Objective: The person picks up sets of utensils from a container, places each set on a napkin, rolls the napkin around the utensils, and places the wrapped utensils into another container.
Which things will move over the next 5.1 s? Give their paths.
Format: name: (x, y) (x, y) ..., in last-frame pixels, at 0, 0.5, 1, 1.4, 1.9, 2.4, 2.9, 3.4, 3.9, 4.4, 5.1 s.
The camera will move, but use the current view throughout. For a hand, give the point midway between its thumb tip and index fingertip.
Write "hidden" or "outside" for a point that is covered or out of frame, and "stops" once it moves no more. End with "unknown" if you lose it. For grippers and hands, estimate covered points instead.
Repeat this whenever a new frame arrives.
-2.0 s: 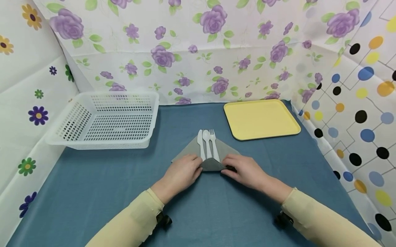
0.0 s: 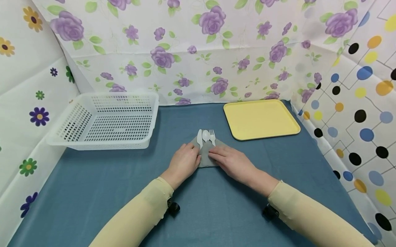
left hand: (197, 156) (196, 154) (199, 151) (207, 160) (209, 166) stops
right hand: (209, 158) (211, 159) (211, 159) (210, 159) (212, 158) (216, 156) (221, 159) (226, 160) (228, 159) (230, 156) (231, 158)

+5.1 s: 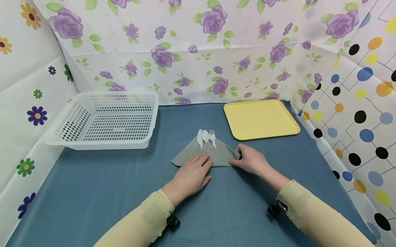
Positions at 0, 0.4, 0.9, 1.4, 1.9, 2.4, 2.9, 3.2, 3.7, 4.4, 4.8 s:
right hand: (231, 158) (233, 157) (230, 161) (228, 162) (220, 162) (214, 161) (212, 159) (211, 160) (208, 161) (206, 162) (206, 163)

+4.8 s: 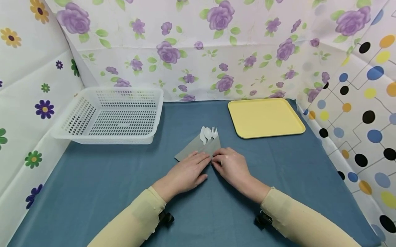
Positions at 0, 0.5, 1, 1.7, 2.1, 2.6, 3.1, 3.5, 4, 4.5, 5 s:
right hand: (209, 160) (216, 163) (220, 167) (214, 167) (212, 168) stops

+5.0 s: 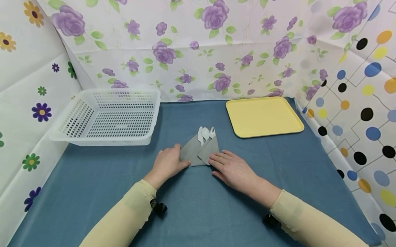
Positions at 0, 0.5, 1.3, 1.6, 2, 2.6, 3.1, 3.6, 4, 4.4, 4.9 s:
gray napkin: (202, 151) (202, 151) (204, 150) (205, 149) (207, 148) (208, 147) (208, 146) (208, 146) (210, 147) stops
left hand: (184, 156) (183, 162) (189, 159) (191, 159) (196, 157) (202, 154) (203, 153) (205, 154) (206, 156) (208, 159) (211, 162)

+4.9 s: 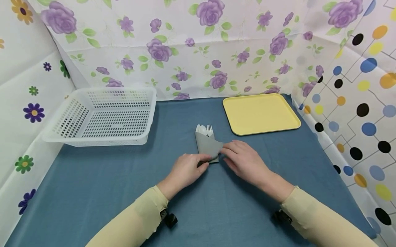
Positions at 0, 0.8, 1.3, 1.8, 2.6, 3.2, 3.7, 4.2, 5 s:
left hand: (208, 160) (208, 164) (205, 162) (206, 166) (206, 166) (202, 160) (197, 147) (199, 152) (203, 152)
right hand: (219, 156) (216, 162) stops

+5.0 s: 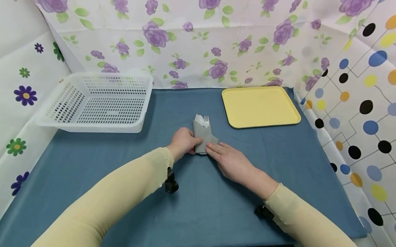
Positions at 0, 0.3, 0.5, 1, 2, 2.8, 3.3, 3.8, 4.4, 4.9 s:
gray napkin: (204, 138) (205, 137) (205, 137) (203, 137) (199, 131) (197, 132) (197, 133) (198, 132) (196, 132) (195, 131)
white plastic utensil set (knife, spoon, fork): (202, 121) (202, 120) (203, 119) (201, 117) (196, 110) (194, 110) (196, 111) (196, 111) (194, 110) (192, 110)
left hand: (198, 143) (199, 142) (199, 142) (197, 139) (199, 132) (198, 132) (199, 133) (198, 133) stops
right hand: (208, 154) (208, 154) (208, 154) (208, 154) (204, 146) (204, 138) (205, 134) (206, 133) (204, 134) (203, 134)

